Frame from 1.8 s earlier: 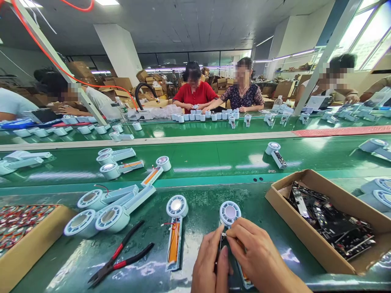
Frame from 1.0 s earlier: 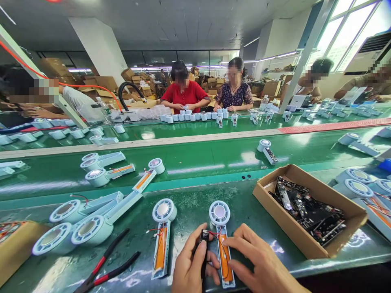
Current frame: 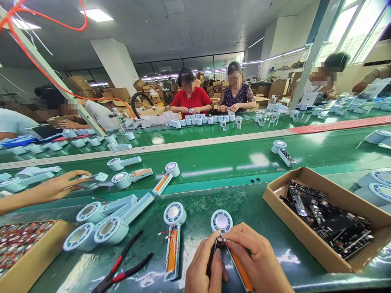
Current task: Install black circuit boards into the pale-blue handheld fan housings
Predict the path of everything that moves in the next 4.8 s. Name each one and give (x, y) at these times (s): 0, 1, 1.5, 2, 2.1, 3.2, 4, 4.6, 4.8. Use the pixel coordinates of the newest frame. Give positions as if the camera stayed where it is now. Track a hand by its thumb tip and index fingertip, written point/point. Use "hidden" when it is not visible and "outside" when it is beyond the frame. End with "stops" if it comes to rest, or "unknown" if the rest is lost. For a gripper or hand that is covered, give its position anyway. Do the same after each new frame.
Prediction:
black circuit board: (214, 251) (222, 251) (222, 247) (223, 246) (224, 246) (255, 238) (250, 248) (245, 236) (242, 242)
left hand: (215, 246)/(218, 233) (214, 257)/(220, 228) (212, 257)/(221, 231) (215, 256)/(224, 232) (214, 257)/(224, 232) (227, 242)/(227, 214) (224, 239)/(224, 212) (223, 239)/(222, 207) (223, 240)/(223, 208)
right hand: (230, 242)/(220, 244) (232, 245)/(223, 250) (228, 238)/(224, 251) (231, 240)/(225, 250) (230, 240)/(225, 252) (251, 240)/(260, 238) (259, 263)/(239, 245) (247, 237)/(251, 246) (254, 237)/(242, 234)

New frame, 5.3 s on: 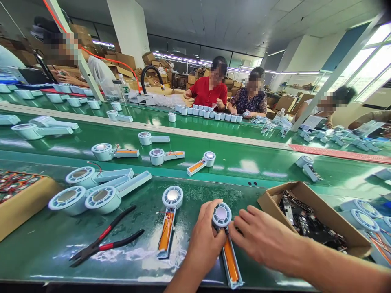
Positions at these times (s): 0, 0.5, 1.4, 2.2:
pale-blue handheld fan housing: (227, 242) (225, 237) (228, 233) (233, 234)
black circuit board: (234, 236) (232, 236) (234, 244) (239, 246)
left hand: (219, 229)/(223, 203) (217, 231)/(222, 203) (217, 225)/(215, 204) (226, 225)/(218, 202)
right hand: (240, 239)/(235, 236) (236, 243)/(231, 233) (232, 241)/(230, 234) (242, 268)/(236, 254)

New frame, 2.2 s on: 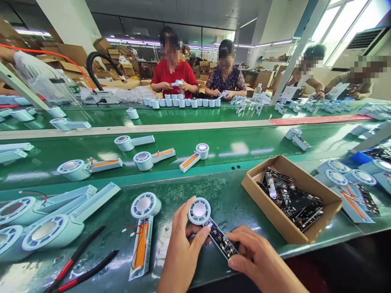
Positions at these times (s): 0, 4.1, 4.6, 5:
pale-blue handheld fan housing: (214, 230) (239, 140) stops
black circuit board: (221, 240) (240, 146) stops
right hand: (226, 261)/(221, 246) (268, 176)/(267, 168) unknown

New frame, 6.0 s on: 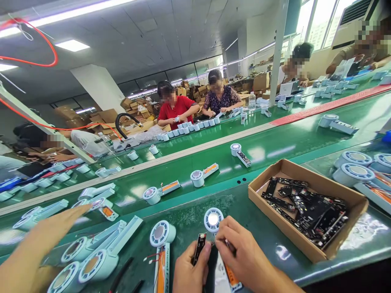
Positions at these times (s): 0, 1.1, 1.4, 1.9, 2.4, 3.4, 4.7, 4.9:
black circuit board: (199, 248) (199, 249) (205, 257) (208, 255) (206, 255) (202, 252) (206, 256) (206, 256)
left hand: (212, 242)/(211, 251) (207, 246)/(207, 238) (210, 254)/(209, 240) (207, 261)/(211, 243) (211, 254)/(216, 244) (207, 250)/(209, 256) (208, 255)/(208, 236) (208, 252)/(212, 243)
right hand: (220, 238)/(219, 248) (218, 243)/(215, 253) (218, 244)/(217, 260) (216, 246)/(218, 261) (225, 249)/(216, 243) (215, 250)/(212, 260) (218, 239)/(213, 237) (220, 246)/(214, 242)

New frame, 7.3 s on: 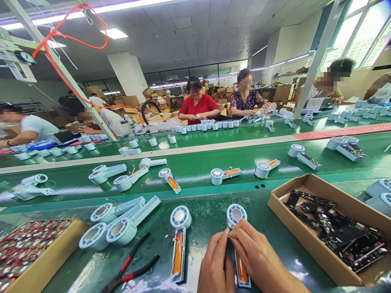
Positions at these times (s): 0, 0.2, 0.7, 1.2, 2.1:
pale-blue handheld fan housing: (239, 243) (239, 243) (237, 243) (236, 243) (248, 248)
black circuit board: (228, 242) (220, 243) (255, 219) (252, 239) hidden
left hand: (222, 254)/(229, 230) (216, 254)/(222, 226) (240, 237)/(235, 209) (236, 232)/(234, 210) (241, 236)/(230, 212)
right hand: (234, 236)/(231, 248) (238, 237)/(226, 233) (253, 225)/(247, 212) (257, 242)/(265, 246) unknown

